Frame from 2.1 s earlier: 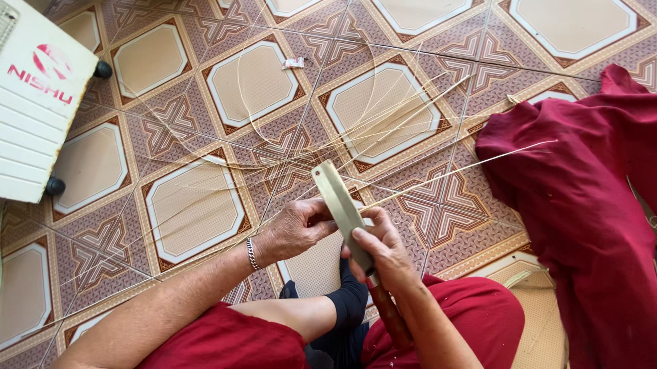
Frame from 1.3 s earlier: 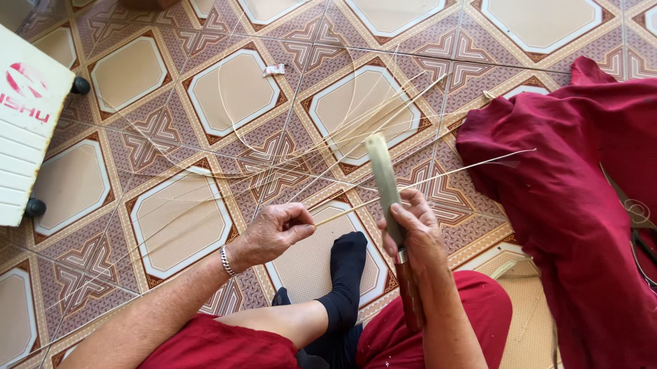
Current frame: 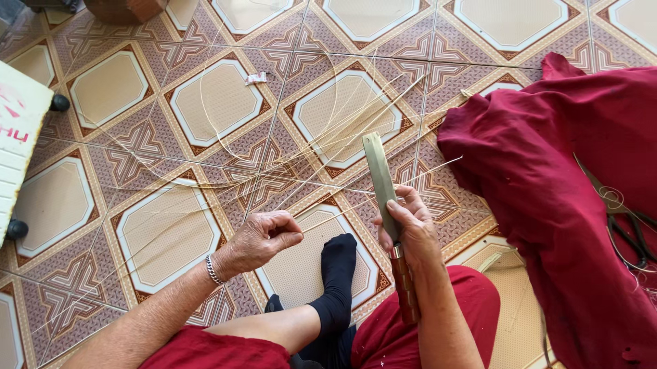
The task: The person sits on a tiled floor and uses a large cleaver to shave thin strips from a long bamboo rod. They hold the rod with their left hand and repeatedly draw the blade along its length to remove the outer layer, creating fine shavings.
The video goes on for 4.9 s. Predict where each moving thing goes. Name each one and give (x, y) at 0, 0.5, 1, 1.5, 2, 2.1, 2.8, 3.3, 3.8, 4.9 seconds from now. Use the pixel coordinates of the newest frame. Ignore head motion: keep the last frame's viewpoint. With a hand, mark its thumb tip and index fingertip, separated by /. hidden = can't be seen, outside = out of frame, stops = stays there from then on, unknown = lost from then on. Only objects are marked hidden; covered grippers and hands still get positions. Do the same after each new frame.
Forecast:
cleaver with wooden handle: (392, 228) (461, 205) (383, 237) (391, 226) (404, 218) (394, 224) (367, 236) (354, 242) (361, 240) (372, 235)
long thin bamboo strip: (313, 227) (286, 205) (202, 149) (347, 183) (336, 206) (339, 204) (328, 215) (321, 216) (326, 216) (319, 223)
left hand: (300, 240)/(298, 239) (285, 213)/(282, 214) (190, 146)/(195, 148) (293, 196)/(298, 201) (301, 219)/(306, 220) (306, 220)/(309, 220) (309, 227)/(310, 228) (313, 227)/(308, 225) (311, 224)/(310, 220) (309, 234)/(307, 233)
right hand: (394, 201)/(394, 190) (474, 180)/(473, 171) (387, 218)/(371, 193) (393, 202)/(387, 174) (408, 193)/(401, 172) (392, 200)/(385, 178) (362, 209)/(361, 197) (349, 219)/(347, 207) (357, 216)/(354, 206) (370, 210)/(370, 201)

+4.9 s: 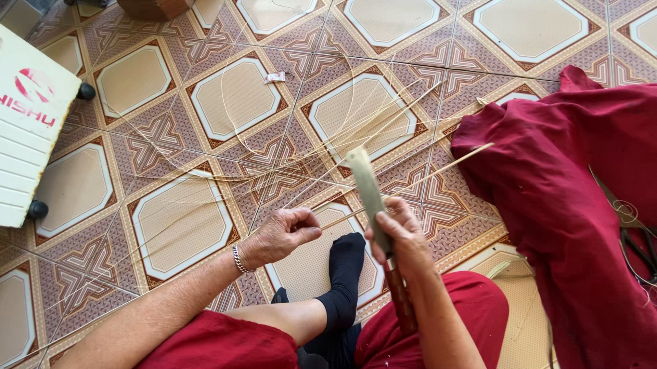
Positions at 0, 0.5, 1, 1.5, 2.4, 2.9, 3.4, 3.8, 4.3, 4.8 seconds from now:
cleaver with wooden handle: (383, 239) (366, 248) (411, 231) (452, 220) (417, 221) (359, 254) (374, 241) (385, 235) (410, 226) (398, 231)
long thin bamboo strip: (331, 224) (331, 224) (320, 226) (306, 225) (344, 212) (339, 216) (338, 218) (332, 219) (327, 218) (320, 219)
left hand: (319, 234)/(318, 234) (324, 235)/(324, 232) (312, 235)/(312, 234) (304, 231)/(304, 232) (312, 229)/(312, 234) (319, 230)/(321, 232) (319, 232)/(319, 233) (312, 231)/(314, 234) (302, 231)/(304, 234) (298, 231)/(300, 236)
right hand: (382, 214)/(382, 205) (366, 223)/(367, 212) (416, 204)/(417, 192) (462, 195)/(462, 183) (419, 195)/(418, 177) (352, 228)/(348, 216) (369, 215)/(367, 208) (383, 210)/(384, 201) (413, 196)/(412, 191) (398, 202)/(394, 189)

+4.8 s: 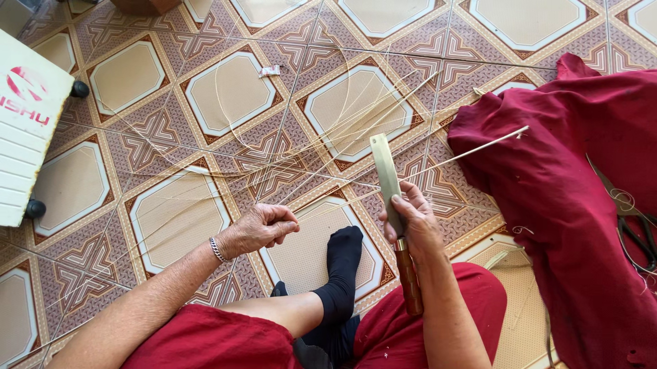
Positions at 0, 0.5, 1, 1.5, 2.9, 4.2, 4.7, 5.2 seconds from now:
cleaver with wooden handle: (396, 224) (355, 246) (386, 226) (390, 229) (390, 225) (350, 247) (372, 236) (357, 238)
long thin bamboo strip: (318, 213) (324, 221) (312, 221) (311, 223) (327, 209) (349, 201) (401, 188) (393, 195)
left hand: (296, 225)/(298, 230) (319, 229)/(315, 225) (307, 228)/(303, 226) (305, 229)/(302, 229) (305, 223)/(306, 225) (320, 229)/(325, 224) (338, 237)/(339, 233) unknown
right hand: (396, 195)/(392, 182) (347, 223)/(346, 213) (387, 200)/(387, 192) (390, 203)/(392, 195) (389, 199)/(388, 179) (340, 226)/(334, 220) (370, 226)/(363, 213) (353, 226)/(350, 227)

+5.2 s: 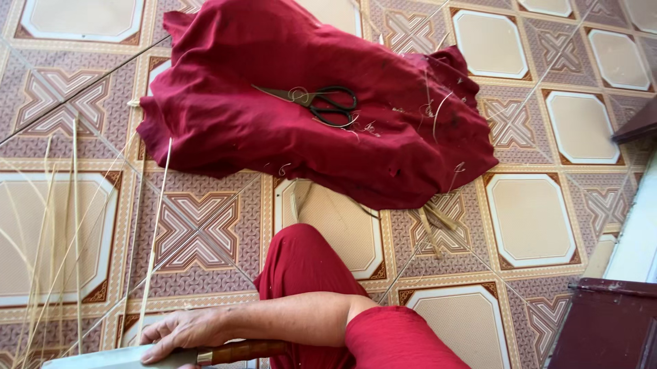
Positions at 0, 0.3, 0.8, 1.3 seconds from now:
cleaver with wooden handle: (164, 359) (164, 349) (217, 303) (197, 320)
long thin bamboo strip: (147, 287) (134, 281) (183, 301) (147, 357)
right hand: (144, 361)/(147, 362) (145, 349)/(131, 346) (202, 293)/(189, 281) (173, 310)/(164, 302)

